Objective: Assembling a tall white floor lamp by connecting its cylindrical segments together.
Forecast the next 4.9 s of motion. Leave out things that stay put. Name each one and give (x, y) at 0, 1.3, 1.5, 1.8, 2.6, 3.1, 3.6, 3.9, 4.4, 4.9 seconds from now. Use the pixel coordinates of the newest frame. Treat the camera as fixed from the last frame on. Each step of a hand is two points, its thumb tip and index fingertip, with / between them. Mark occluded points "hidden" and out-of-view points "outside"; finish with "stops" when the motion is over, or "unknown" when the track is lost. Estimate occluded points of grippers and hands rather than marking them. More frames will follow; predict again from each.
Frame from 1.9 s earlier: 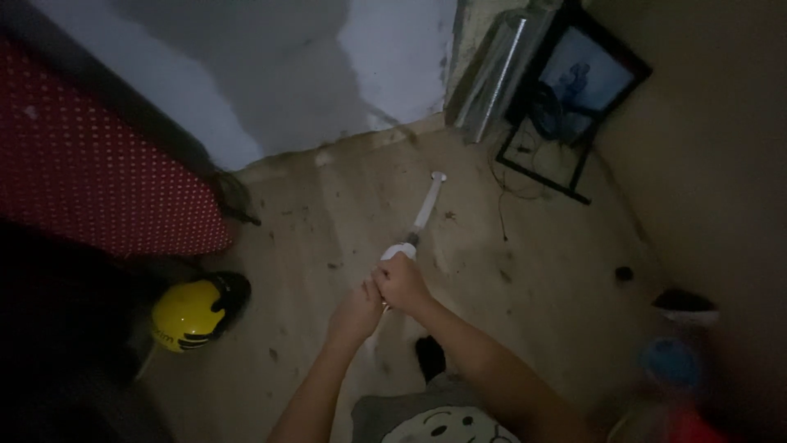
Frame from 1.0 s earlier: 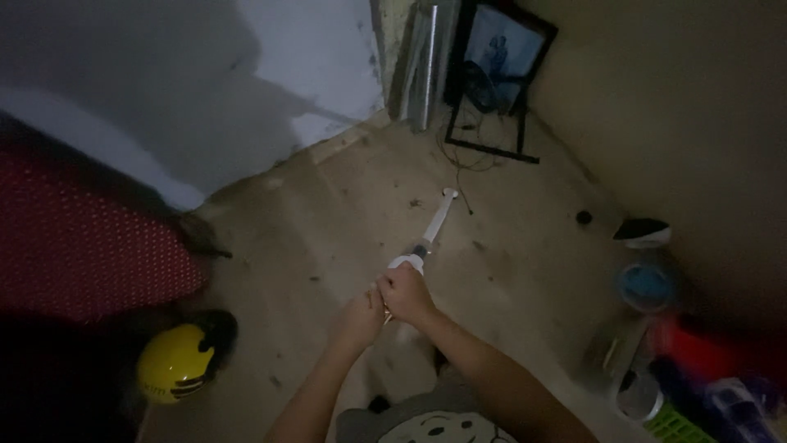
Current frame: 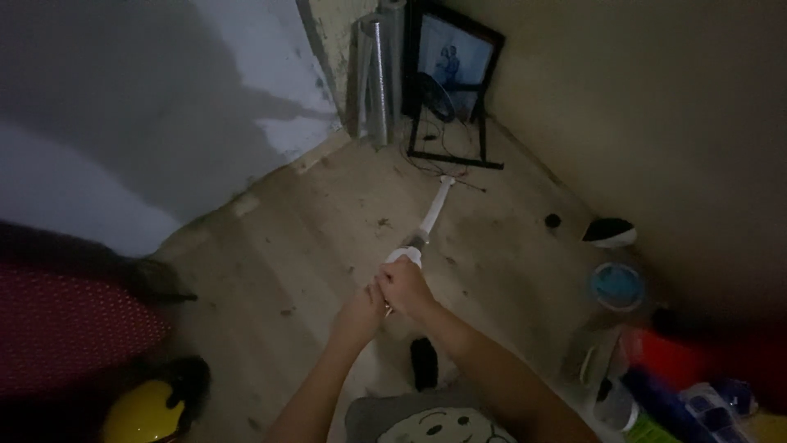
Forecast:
white stick vacuum cleaner: (406, 255) (430, 219) (429, 224) (431, 231) (451, 212) (444, 257) (422, 345) (421, 359) (465, 311) (490, 268)
left hand: (387, 301)/(373, 298) (409, 248)/(399, 249) (403, 254)/(394, 264) (402, 249)/(399, 272) (429, 229)/(421, 251) (415, 280)/(409, 296) (391, 374)/(385, 385) (390, 395)/(383, 404) (441, 352)/(429, 347) (473, 296)/(463, 311)
right hand: (381, 275)/(384, 280) (406, 229)/(406, 236) (404, 237)/(407, 243) (407, 244)/(407, 250) (430, 223)/(427, 228) (419, 272)/(420, 277) (394, 361)/(398, 369) (392, 376)/(397, 384) (444, 330)/(442, 332) (474, 285)/(472, 291)

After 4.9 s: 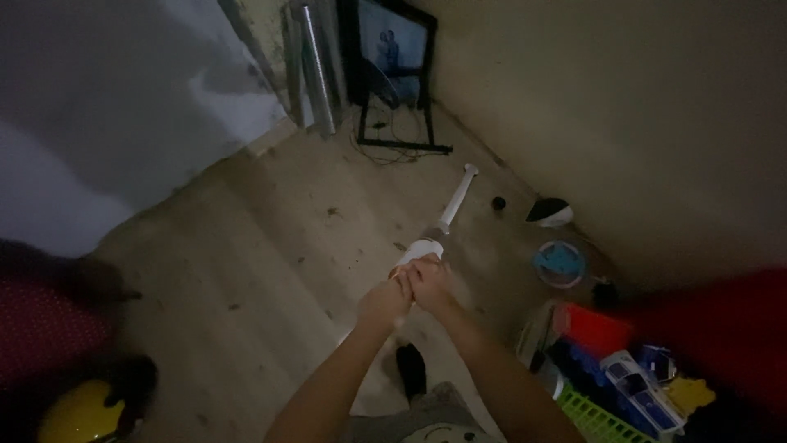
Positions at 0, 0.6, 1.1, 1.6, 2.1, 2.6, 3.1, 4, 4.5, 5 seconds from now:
white stick vacuum cleaner: (424, 250) (419, 255) (423, 235) (393, 277) (347, 381) (369, 334) (388, 279) (337, 423) outside (318, 410)
left hand: (405, 279)/(399, 295) (395, 279)/(391, 304) (404, 267)/(397, 282) (372, 306)/(366, 328) (323, 419)/(321, 432) (345, 370)/(348, 384) (375, 335)/(365, 324) outside outside outside
right hand: (409, 268)/(408, 274) (398, 271)/(398, 277) (410, 251)/(408, 252) (373, 291)/(375, 307) (322, 407)/(319, 413) (352, 355)/(352, 357) (372, 302)/(372, 312) outside outside (304, 435)/outside

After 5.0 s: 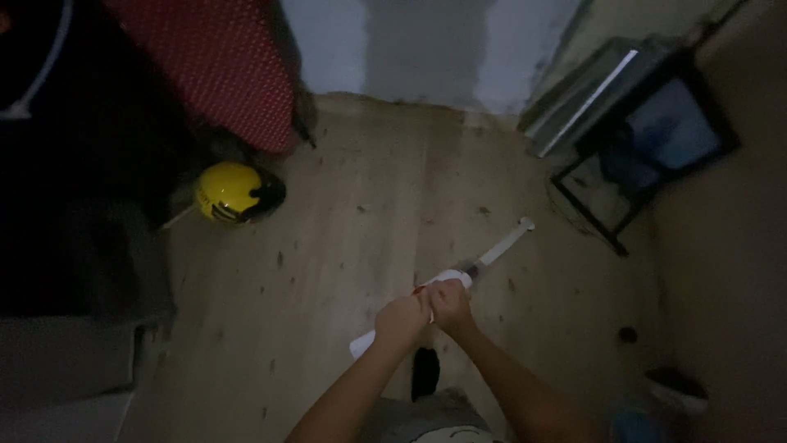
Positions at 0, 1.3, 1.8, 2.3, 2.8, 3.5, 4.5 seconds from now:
white stick vacuum cleaner: (453, 278) (238, 344) (294, 294) (299, 250) (272, 253) (260, 223) (173, 238)
left hand: (426, 297)/(419, 319) (208, 379)/(220, 413) (279, 328)/(292, 346) (290, 279)/(300, 289) (267, 282)/(282, 306) (252, 250)/(263, 265) (161, 270)/(175, 292)
right hand: (427, 286)/(429, 306) (223, 360)/(240, 369) (290, 319)/(295, 334) (290, 277)/(293, 285) (260, 275)/(268, 282) (254, 244)/(267, 252) (161, 262)/(175, 271)

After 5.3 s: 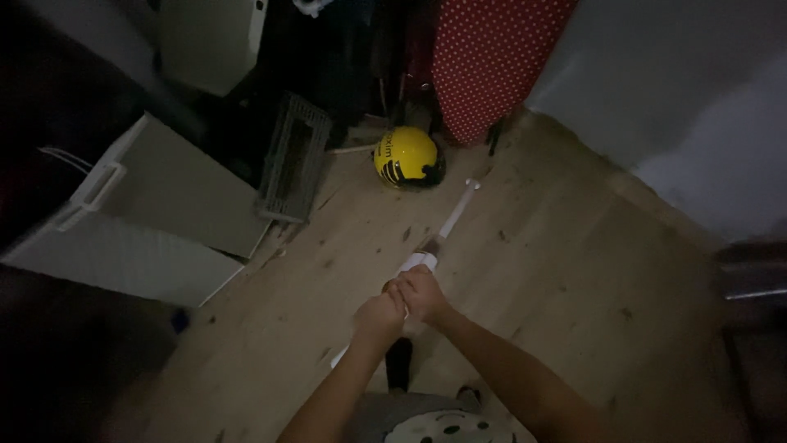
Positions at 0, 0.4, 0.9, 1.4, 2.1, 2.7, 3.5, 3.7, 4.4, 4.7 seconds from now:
white stick vacuum cleaner: (421, 262) (405, 268) (425, 268) (402, 274) (391, 262) (366, 329) (341, 364) (308, 370) (300, 376) (308, 349)
left hand: (397, 287)/(392, 318) (387, 295)/(383, 325) (412, 301)/(403, 308) (383, 308)/(379, 328) (364, 284)/(368, 321) (354, 363)/(351, 361) (333, 377)/(339, 381) (301, 387)/(306, 388) (296, 395)/(302, 396) (303, 367)/(310, 376)
right hand: (397, 280)/(399, 290) (389, 286)/(391, 299) (409, 285)/(404, 289) (380, 295)/(381, 307) (368, 277)/(378, 293) (341, 358)/(340, 375) (338, 394)/(344, 374) (306, 396)/(311, 376) (310, 390)/(310, 375) (313, 362)/(308, 355)

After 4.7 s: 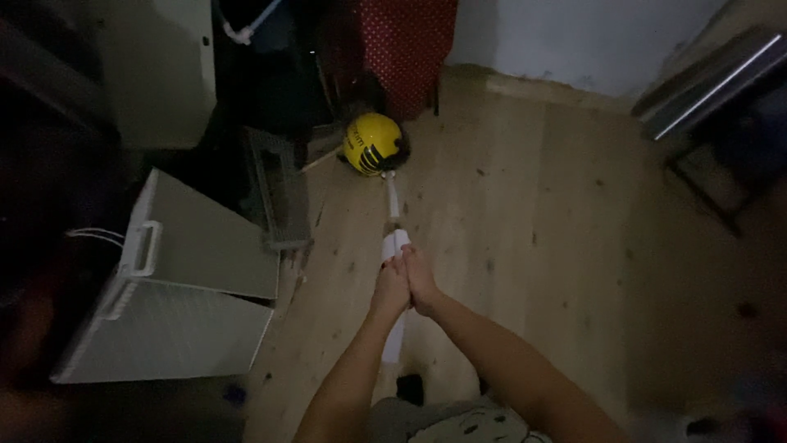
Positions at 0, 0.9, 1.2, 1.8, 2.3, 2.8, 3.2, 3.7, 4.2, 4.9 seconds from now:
white stick vacuum cleaner: (395, 246) (381, 245) (379, 248) (349, 293) (351, 253) (350, 252) (359, 301) (384, 310) (458, 317) (493, 296)
left hand: (399, 254)/(403, 271) (386, 253)/(391, 271) (383, 254)/(395, 274) (353, 303)/(362, 317) (355, 263)/(367, 277) (353, 261)/(370, 279) (356, 318)/(376, 340) (390, 322)/(399, 339) (456, 334)/(464, 352) (498, 310)/(495, 333)
right hand: (405, 249)/(395, 255) (392, 248)/(383, 252) (390, 248)/(381, 253) (360, 296)/(352, 301) (360, 258)/(353, 260) (362, 257)/(353, 259) (367, 309)/(357, 310) (399, 313)/(390, 309) (465, 326)/(455, 320) (508, 306)/(496, 298)

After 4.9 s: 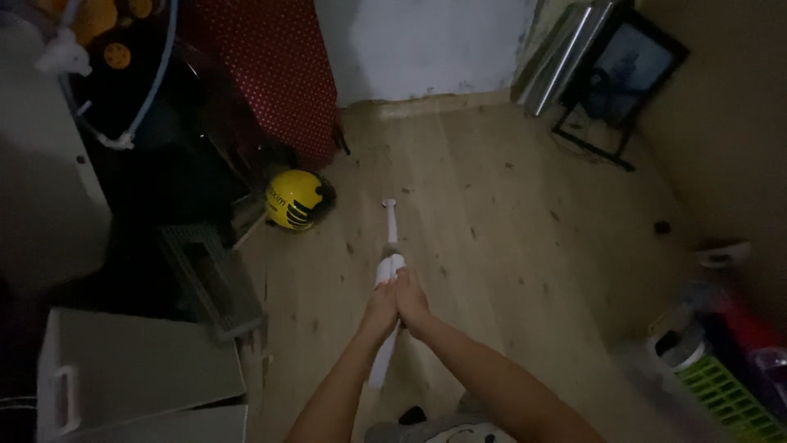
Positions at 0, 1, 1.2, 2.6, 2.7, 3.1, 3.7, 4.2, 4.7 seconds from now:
white stick vacuum cleaner: (390, 269) (442, 223) (459, 203) (538, 86) (539, 81) (538, 63) (544, 53) (558, 68) (562, 77)
left hand: (395, 278)/(403, 299) (438, 232)/(444, 258) (456, 213)/(460, 237) (530, 91)/(524, 114) (530, 92)/(524, 103) (527, 72)/(522, 82) (543, 47)/(527, 60) (549, 64)/(534, 80) (547, 78)/(531, 84)
right hand: (401, 272)/(396, 272) (435, 233)/(431, 242) (452, 213)/(448, 223) (534, 84)/(527, 95) (534, 78)/(527, 88) (532, 60)/(527, 69) (542, 61)/(536, 72) (550, 73)/(541, 83) (554, 78)/(547, 90)

